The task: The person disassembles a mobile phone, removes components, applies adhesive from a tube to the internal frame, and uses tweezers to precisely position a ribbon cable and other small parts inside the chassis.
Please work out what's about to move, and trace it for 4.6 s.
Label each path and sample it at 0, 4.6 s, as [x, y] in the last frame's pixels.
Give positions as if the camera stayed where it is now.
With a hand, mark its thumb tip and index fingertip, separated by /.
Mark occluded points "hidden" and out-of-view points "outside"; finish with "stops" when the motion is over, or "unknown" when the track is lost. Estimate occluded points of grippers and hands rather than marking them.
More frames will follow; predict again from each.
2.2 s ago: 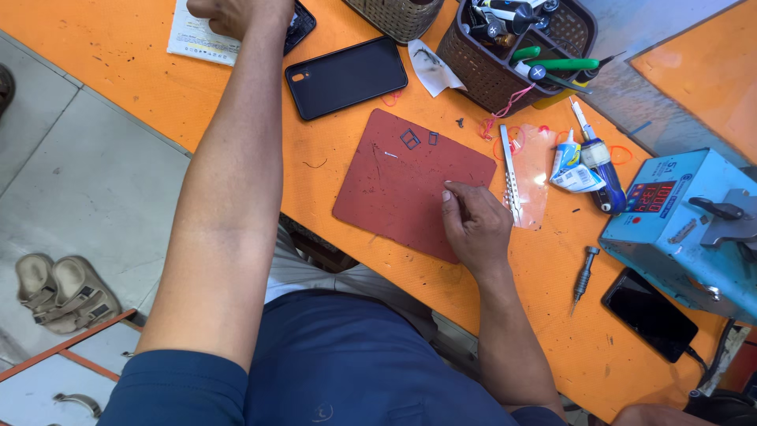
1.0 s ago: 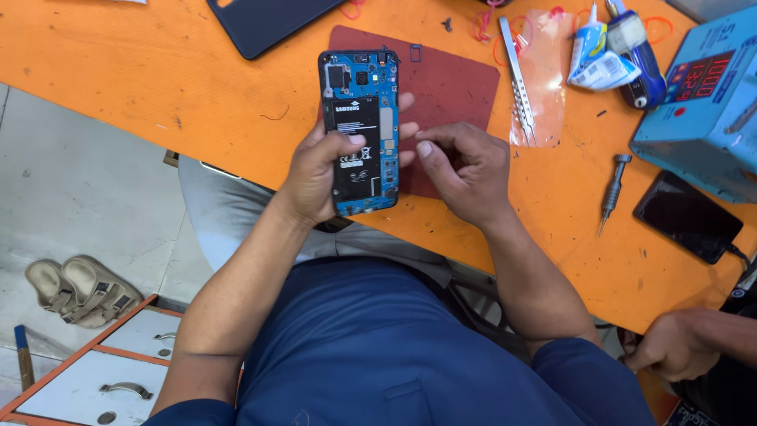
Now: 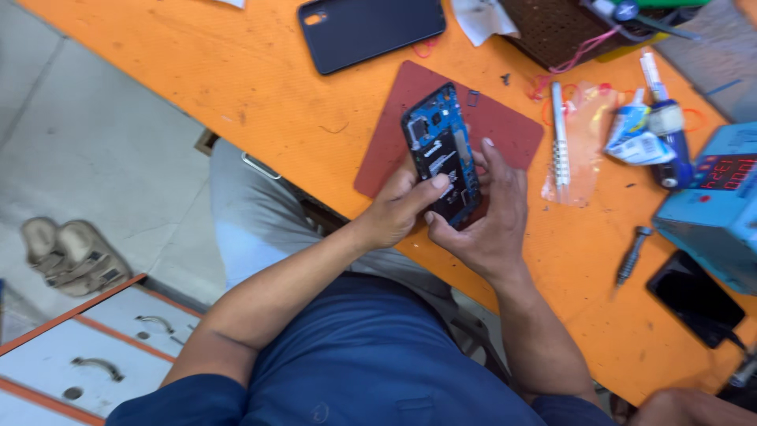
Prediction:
opened phone chassis with blue board and black battery: [441, 156] [488, 129]
right hand: [435, 216]/[493, 142] [467, 181]/[526, 129]

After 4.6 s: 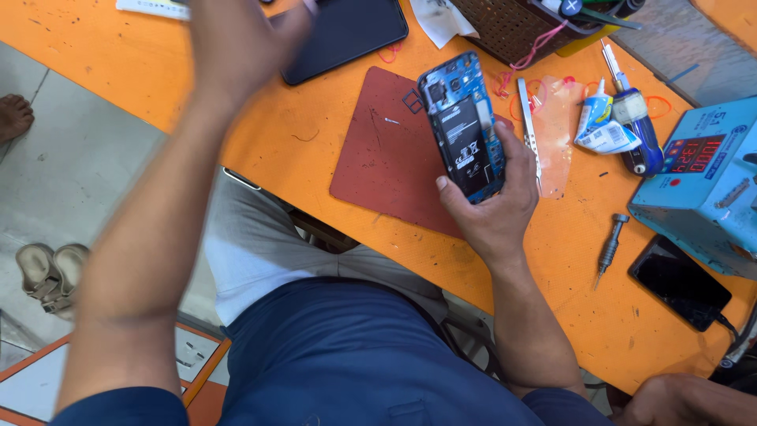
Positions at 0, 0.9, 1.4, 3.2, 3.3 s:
opened phone chassis with blue board and black battery: [464, 128] [431, 146] [434, 142] [432, 166] [432, 166]
right hand: [445, 181]/[499, 126] [424, 193]/[466, 131] [428, 190]/[475, 128] unknown

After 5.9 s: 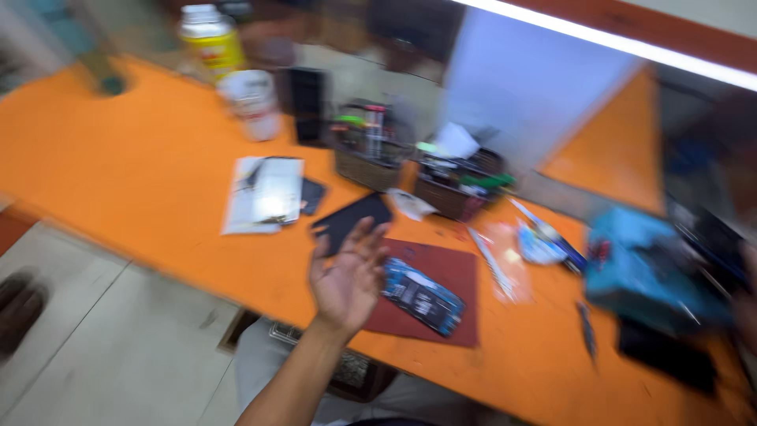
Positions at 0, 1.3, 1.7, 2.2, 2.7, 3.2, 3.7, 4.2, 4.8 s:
black smartphone with orange flower wallpaper: hidden [422, 285] [418, 285] [421, 291] [424, 296] [431, 298] [428, 300] [408, 289] [410, 294]
left hand: [326, 237]/[372, 224] [381, 254]/[445, 267] [377, 256]/[444, 268] [381, 262]/[445, 266] [382, 267]/[449, 274] [390, 280]/[454, 282] [388, 290]/[453, 286] [367, 258]/[429, 263] [375, 258]/[425, 259]
right hand: [728, 243]/[727, 237] [492, 317]/[482, 309] [481, 322]/[480, 316] [480, 322]/[478, 317] [479, 321]/[478, 317] [480, 322]/[479, 318] [480, 324]/[479, 320] [476, 319]/[475, 313] [405, 309]/[416, 263]

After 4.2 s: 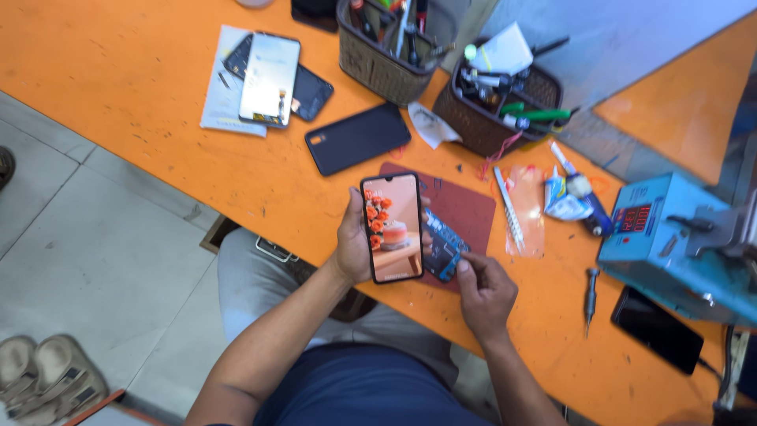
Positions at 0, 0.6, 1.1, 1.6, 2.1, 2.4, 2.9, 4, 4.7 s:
black smartphone with orange flower wallpaper: [393, 227] [394, 232] [394, 219] [390, 214] [405, 229] [393, 218] [386, 214] [382, 214] [380, 215]
left hand: [346, 189]/[420, 199] [357, 188]/[416, 193] [356, 181]/[411, 183] [350, 175]/[411, 178] [370, 181]/[429, 193] [352, 172]/[418, 189] [343, 171]/[409, 185] [340, 171]/[406, 175] [338, 173]/[399, 176]
right hand: [464, 262]/[463, 255] [387, 248]/[405, 199] [389, 239]/[406, 194] [418, 206]/[441, 172] [388, 235]/[415, 186] [535, 292]/[644, 307] [550, 316]/[676, 299] [491, 150]/[432, 143] [430, 179]/[401, 167]

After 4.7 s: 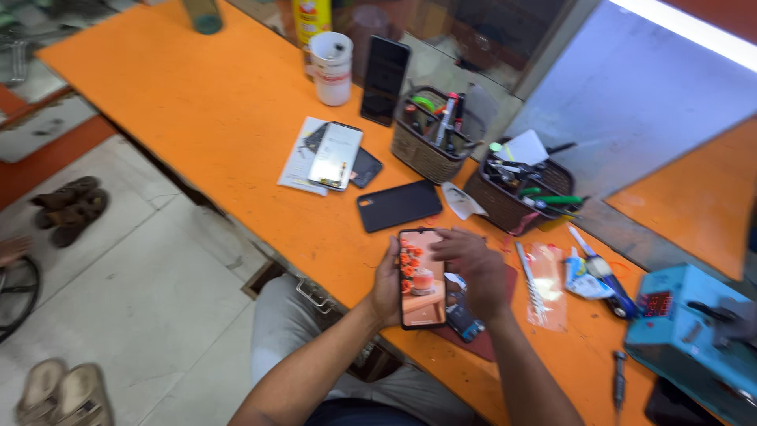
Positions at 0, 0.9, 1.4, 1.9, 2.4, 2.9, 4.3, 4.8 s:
right hand: [473, 245]/[446, 234] [438, 246]/[460, 203] [530, 219]/[480, 196] [474, 278]/[534, 241] [639, 341]/outside [628, 327]/[756, 338] [393, 287]/[404, 231] [395, 291]/[404, 233]

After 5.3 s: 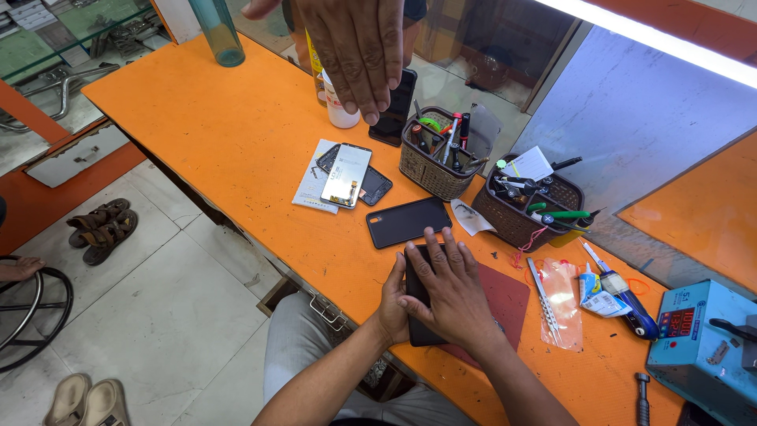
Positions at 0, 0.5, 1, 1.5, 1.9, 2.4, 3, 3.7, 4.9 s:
black smartphone with orange flower wallpaper: [426, 295] [427, 292] [428, 291] [432, 302] [436, 306] [434, 308] [435, 310] [433, 313] [414, 287]
left hand: [401, 257]/[448, 256] [397, 253]/[449, 256] [396, 249]/[453, 256] [396, 262]/[454, 267] [397, 288]/[455, 287] [396, 304]/[457, 298] [397, 308]/[462, 302] [395, 311]/[460, 303] [407, 270]/[430, 256]
right hand: [399, 303]/[410, 246] [420, 281]/[438, 226] [432, 269]/[447, 223] [440, 272]/[446, 241] [451, 292]/[442, 264] [453, 303]/[442, 281] [454, 306]/[443, 284] [451, 310]/[441, 286] [415, 316]/[431, 251]

